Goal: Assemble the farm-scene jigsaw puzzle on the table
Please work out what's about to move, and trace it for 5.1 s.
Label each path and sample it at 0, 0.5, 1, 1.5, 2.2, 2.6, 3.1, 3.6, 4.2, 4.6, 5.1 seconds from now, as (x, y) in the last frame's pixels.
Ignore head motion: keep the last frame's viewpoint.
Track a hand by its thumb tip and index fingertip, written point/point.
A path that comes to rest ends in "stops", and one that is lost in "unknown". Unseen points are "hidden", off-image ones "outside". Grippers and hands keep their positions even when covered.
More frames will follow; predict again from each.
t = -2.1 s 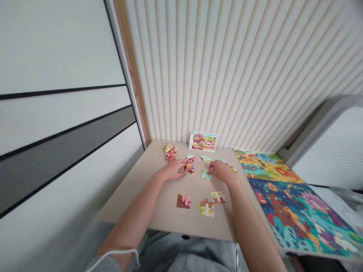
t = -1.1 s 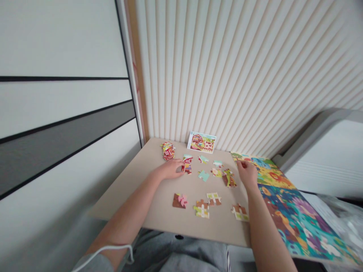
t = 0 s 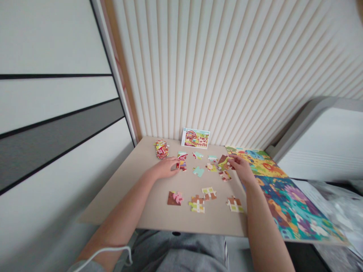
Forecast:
brown and yellow-green puzzle piece: (224, 162) (201, 170) (211, 165) (224, 162) (210, 175) stops
yellow and pale pink puzzle piece: (211, 167) (211, 167) (211, 167) (211, 167) (211, 167) (212, 166) (202, 165) (179, 175) stops
right hand: (228, 159)/(228, 157) (206, 166)/(206, 166) (215, 160)/(213, 160) (229, 157)/(232, 154) (213, 167)/(211, 166) (215, 165)/(217, 165) (206, 167)/(204, 158) (184, 173)/(182, 170) (183, 179)/(182, 176) (181, 191)/(182, 185) (183, 202)/(181, 191)

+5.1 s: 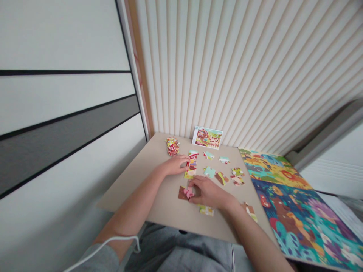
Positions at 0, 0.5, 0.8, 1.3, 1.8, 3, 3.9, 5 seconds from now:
brown corner piece with pink pig: (186, 193) (190, 184) (189, 184) (188, 184) (187, 188) stops
sky puzzle piece with red roof edge: (209, 156) (209, 156) (209, 156) (209, 156) (209, 156) (204, 157) (208, 155) (200, 155)
small pale blue sky puzzle piece: (224, 159) (224, 159) (224, 159) (224, 159) (224, 159) hidden (216, 155) (222, 157)
left hand: (189, 168)/(193, 163) (187, 178)/(192, 163) (187, 180)/(192, 163) (187, 180)/(193, 163) (188, 180)/(194, 163) (193, 170)/(194, 160) stops
right hand: (191, 201)/(190, 190) (195, 190)/(193, 185) (194, 190)/(194, 188) (191, 188)/(192, 189) (209, 173)/(207, 169) (204, 160)/(205, 155) (217, 156)/(220, 155) (202, 160)/(198, 156)

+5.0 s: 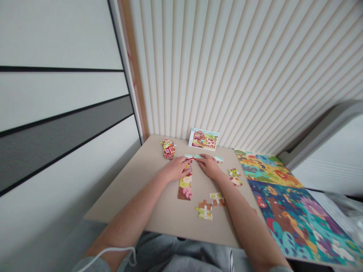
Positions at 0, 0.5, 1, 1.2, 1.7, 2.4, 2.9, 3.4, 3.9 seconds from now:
sky puzzle piece with red roof edge: (197, 157) (206, 158) stops
yellow-green patterned puzzle piece: (234, 173) (234, 173) (234, 173) (234, 173) (231, 169) (198, 161) (197, 159) (199, 161) (196, 165)
right hand: (199, 162)/(195, 159) (210, 161)/(208, 159) (230, 165)/(230, 160) (232, 171)/(234, 168) (231, 169)/(233, 170) (200, 159)/(203, 164) (201, 159)/(201, 156) (203, 160)/(203, 159) (201, 164)/(201, 164)

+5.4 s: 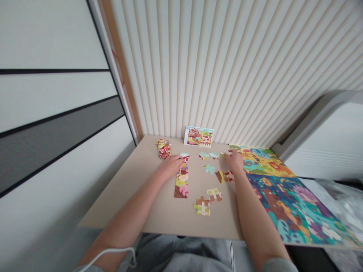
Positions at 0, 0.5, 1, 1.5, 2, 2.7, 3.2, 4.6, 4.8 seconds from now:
sky puzzle piece with red roof edge: (204, 156) (204, 156) (204, 156) (204, 156) (202, 157) (193, 155) (192, 155) (196, 158) (197, 157)
right hand: (225, 154)/(228, 151) (211, 158)/(211, 155) (211, 161)/(210, 154) (210, 160)/(209, 160) (205, 160)/(204, 157) (198, 159)/(194, 157) (198, 159)/(193, 156) (202, 160)/(197, 160) (204, 160)/(199, 159)

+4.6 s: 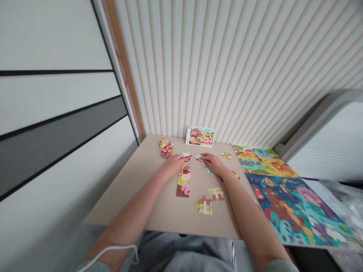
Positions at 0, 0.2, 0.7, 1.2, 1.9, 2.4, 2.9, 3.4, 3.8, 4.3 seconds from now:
plain mint green puzzle piece: (208, 171) (208, 171) (208, 171) (211, 169) (208, 163) (204, 170) (200, 172) (196, 164) (186, 154) (192, 157)
left hand: (183, 164)/(187, 162) (183, 164)/(187, 162) (183, 164)/(187, 162) (183, 164)/(188, 162) (184, 164)/(188, 162) (196, 173)/(200, 162) (197, 177)/(199, 168) (192, 169)/(192, 160) (183, 159)/(182, 154) (188, 162)/(187, 156)
right hand: (204, 160)/(199, 159) (206, 160)/(201, 158) (208, 158)/(204, 157) (218, 169)/(217, 168) (213, 165)/(210, 158) (208, 166)/(205, 160) (204, 166)/(201, 162) (208, 165)/(204, 160) (207, 166)/(203, 160) (234, 153)/(229, 150)

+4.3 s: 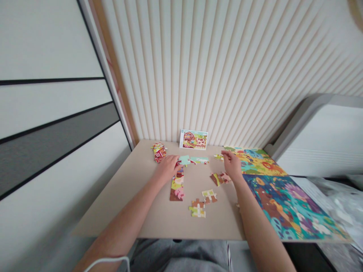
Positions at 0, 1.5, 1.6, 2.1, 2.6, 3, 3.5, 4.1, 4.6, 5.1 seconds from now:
joined red barn puzzle pieces: (179, 167) (179, 167) (179, 167) (179, 167) (179, 167) (181, 159) stops
small pale blue sky puzzle piece: (204, 160) (203, 160) (203, 160) (204, 160) (210, 164) stops
plain mint green puzzle piece: (184, 160) (197, 168) (198, 169) (197, 169) (197, 170) (195, 175) (196, 181) stops
left hand: (182, 165)/(181, 159) (195, 173)/(196, 165) (195, 173)/(195, 165) (195, 173)/(195, 165) (194, 174)/(195, 166) (193, 178)/(195, 169) (192, 184)/(194, 175) (185, 174)/(185, 165) stops
right hand: (225, 155)/(221, 152) (205, 164)/(202, 158) (205, 164)/(202, 158) (207, 162)/(204, 159) (214, 166)/(212, 163) (231, 163)/(229, 162) (231, 162)/(230, 163) (228, 163)/(226, 164) stops

